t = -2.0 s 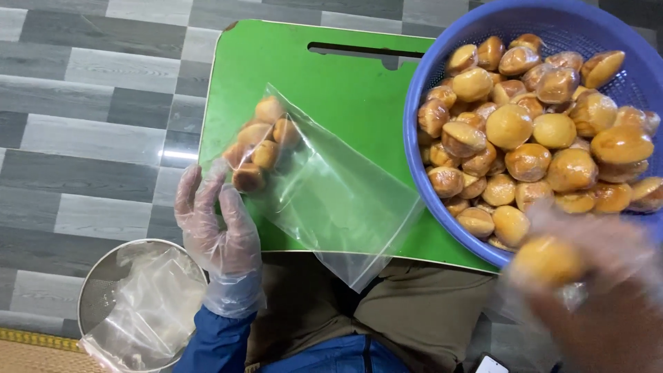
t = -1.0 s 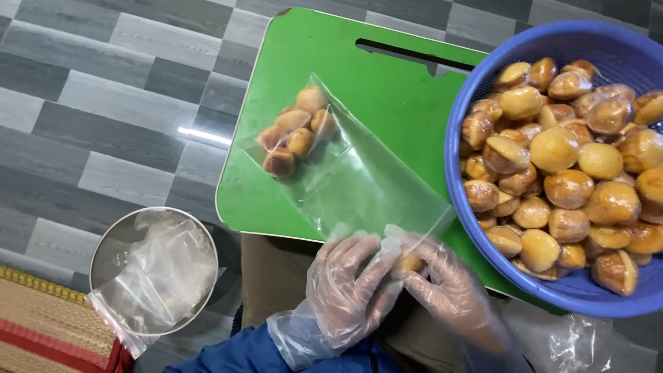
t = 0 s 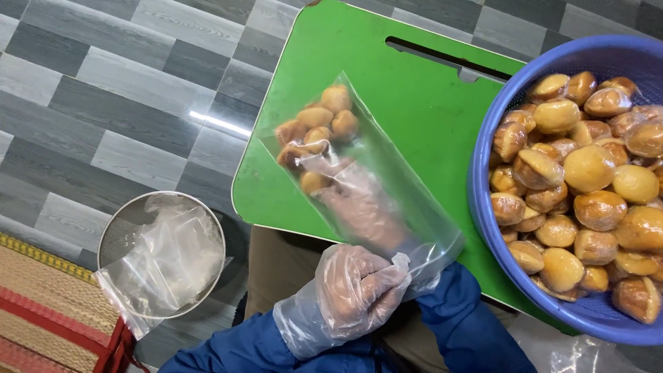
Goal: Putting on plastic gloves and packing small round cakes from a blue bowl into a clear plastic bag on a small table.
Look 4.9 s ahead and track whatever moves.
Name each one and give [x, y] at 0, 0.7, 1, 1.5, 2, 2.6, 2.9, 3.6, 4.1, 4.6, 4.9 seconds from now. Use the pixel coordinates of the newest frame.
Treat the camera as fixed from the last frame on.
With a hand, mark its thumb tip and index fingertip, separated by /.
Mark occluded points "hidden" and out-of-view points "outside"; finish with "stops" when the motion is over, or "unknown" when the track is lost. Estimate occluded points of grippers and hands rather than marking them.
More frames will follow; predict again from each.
small round golden cake: [560, 269] [560, 269] [560, 269] [560, 269] [560, 269] [560, 269] [572, 256] [555, 331] [428, 279] [384, 240] [354, 182]
clear plastic zip bag: [363, 178] [363, 176] [361, 176] [364, 181] [366, 186] [368, 187] [363, 186] [365, 186] [377, 174] [370, 176] [365, 175]
left hand: [402, 274]/[401, 269] [407, 268]/[404, 264] [415, 285]/[406, 260] [329, 203]/[325, 187] [325, 176]/[325, 163] [311, 183]/[309, 168] [301, 179]/[298, 170] [298, 179]/[297, 170] [430, 301]/[422, 255] [402, 262]/[403, 261] [406, 265]/[406, 258]
right hand: [367, 141]/[340, 103] [325, 182]/[317, 156] [318, 183]/[319, 166] [317, 174]/[324, 156] [346, 198]/[340, 179] [560, 298]/[551, 282] [594, 276]/[610, 260] [546, 350]/[570, 316] [433, 296]/[439, 240] [393, 262]/[392, 222] [359, 192]/[356, 162]

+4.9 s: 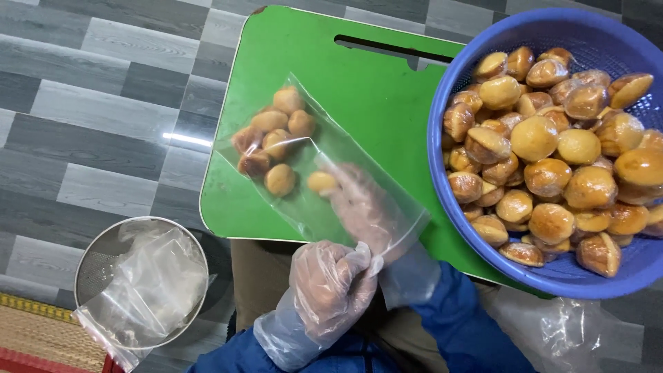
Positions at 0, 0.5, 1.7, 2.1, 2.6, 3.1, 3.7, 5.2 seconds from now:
small round golden cake: [322, 182] [292, 165] [298, 163] [297, 161] [308, 158] stops
small round golden cake: [488, 145] [488, 145] [488, 145] [488, 145] [488, 145] [488, 145] [488, 152] [355, 195]
clear plastic zip bag: [327, 174] [320, 176] [329, 184] [327, 184] [337, 183] [331, 186] [331, 191] [334, 170]
left hand: [372, 257]/[369, 250] [371, 261]/[363, 257] [287, 200]/[257, 184] [285, 195]/[268, 179] [272, 196]/[260, 181] [277, 207]/[270, 198] [278, 220]/[270, 207] [373, 259]/[377, 252]
right hand: [327, 191]/[321, 162] [302, 174]/[291, 146] [304, 168]/[299, 146] [304, 174]/[304, 145] [378, 230]/[356, 186] [480, 245]/[476, 223] [474, 171]/[505, 137] [343, 205]/[349, 180]

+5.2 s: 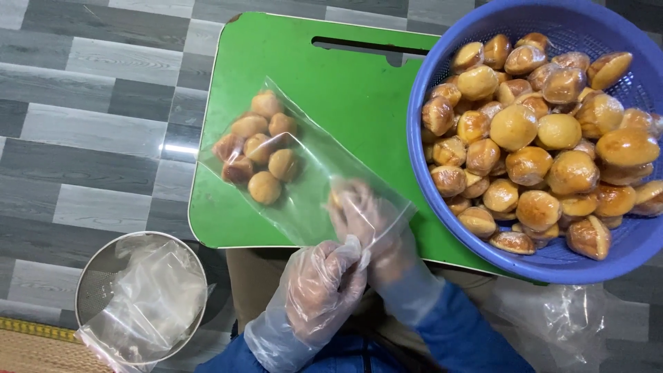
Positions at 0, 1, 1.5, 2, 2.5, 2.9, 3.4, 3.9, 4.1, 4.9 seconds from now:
small round golden cake: [340, 197] [304, 151] [303, 141] [315, 139] stops
clear plastic zip bag: [313, 174] [310, 176] [310, 176] [310, 175] [314, 176] [323, 176] [332, 202] stops
left hand: [358, 259]/[359, 251] [356, 265]/[355, 254] [360, 265]/[356, 255] [360, 265]/[356, 253] [365, 262]/[362, 257] [367, 268]/[365, 258] [176, 209]/[150, 198] [208, 173]/[194, 157] [204, 181]/[191, 167] [208, 188]/[199, 170]
right hand: [330, 208]/[333, 182] [316, 176]/[309, 137] [318, 192]/[311, 156] [312, 198]/[299, 170] [300, 224]/[286, 193] [393, 265]/[368, 240] [614, 288]/[617, 266] [587, 236]/[604, 214] [583, 236]/[594, 222] [608, 232]/[612, 220]

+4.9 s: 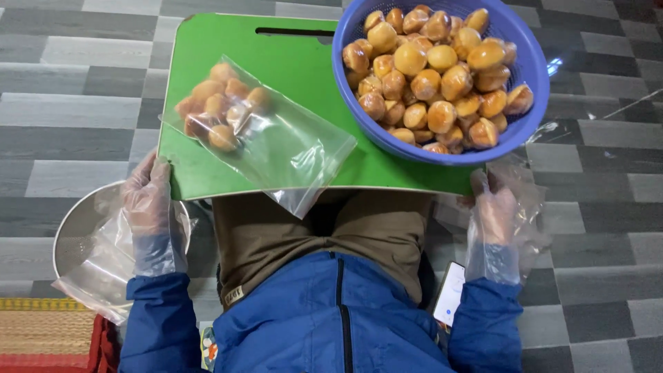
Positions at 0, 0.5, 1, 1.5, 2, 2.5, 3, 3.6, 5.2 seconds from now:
small round golden cake: [440, 116] [440, 116] [440, 116] [440, 116] [431, 155] [327, 153] [244, 152] [228, 149] [232, 160]
clear plastic zip bag: [269, 137] [269, 137] [269, 137] [269, 137] [243, 118] [245, 128] [253, 132] [248, 129] [256, 136]
left hand: [162, 161]/[155, 148] [158, 150]/[158, 139] [159, 170]/[155, 157] [255, 186]/[241, 164] [307, 197]/[275, 160] [282, 180]/[283, 188] [280, 193]/[282, 199] [271, 185]/[273, 194] [290, 202]/[287, 203]
right hand: [477, 172]/[483, 169] [481, 178]/[481, 174] [476, 185]/[481, 178] [430, 130]/[445, 84] [402, 170]/[422, 130] [288, 193]/[284, 175] [239, 167]/[228, 134] [232, 159]/[221, 128] [264, 139]/[233, 125]

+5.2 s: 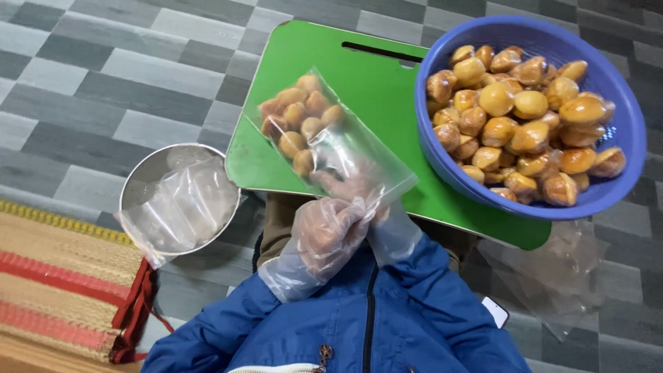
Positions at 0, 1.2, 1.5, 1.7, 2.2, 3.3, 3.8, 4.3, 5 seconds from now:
small round golden cake: [446, 137] [446, 137] [446, 137] [446, 137] [446, 137] [446, 137] [446, 137] [449, 141] [484, 181]
clear plastic zip bag: [334, 145] [341, 145] [339, 144] [339, 151] [321, 155] [321, 151] [319, 151] [314, 152] [307, 150]
smartphone with lit screen: [493, 314] [493, 314] [493, 314] [473, 334] [466, 344] outside outside outside hidden
left hand: [367, 210]/[359, 211] [363, 214]/[366, 211] [365, 212]/[366, 211] [363, 215]/[364, 214] [355, 221]/[354, 221] [358, 221]/[353, 221] [356, 226]/[351, 225] [351, 225]/[347, 224] [348, 219]/[343, 222]
right hand: [342, 149]/[315, 132] [529, 167]/[539, 146] [499, 288]/[495, 283] [465, 302]/[470, 291] [472, 309]/[493, 288] [484, 341]/[512, 310] [454, 153]/[453, 122] [439, 152]/[442, 131] [448, 207]/[448, 162]

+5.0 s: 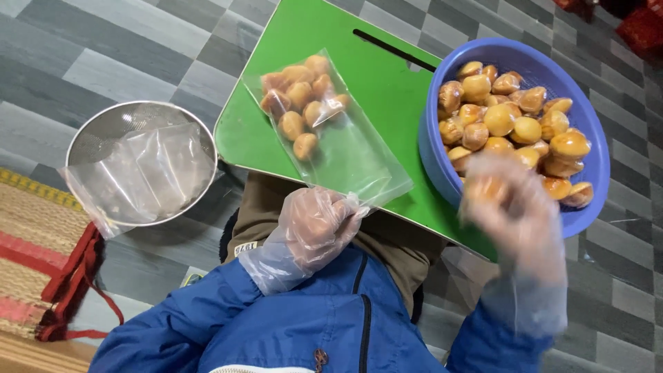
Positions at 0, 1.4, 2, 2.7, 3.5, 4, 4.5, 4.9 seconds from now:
small round golden cake: [485, 191] [331, 140] stops
small round golden cake: [525, 159] [525, 159] [525, 159] [525, 159] [525, 159] [525, 159] [525, 171] [381, 253]
left hand: [359, 206]/[352, 208] [357, 207]/[350, 219] [355, 201]/[350, 224] [359, 212]/[352, 219] [359, 205]/[353, 221] [359, 216]/[357, 217] [356, 217]/[356, 222] [355, 218]/[353, 217]
right hand: [453, 208]/[458, 169] [326, 153]/[336, 117] [314, 167]/[312, 144] [332, 157]/[339, 120] [321, 157]/[333, 125] [403, 249]/[395, 225] [510, 172]/[533, 152] [382, 269]/[384, 230]

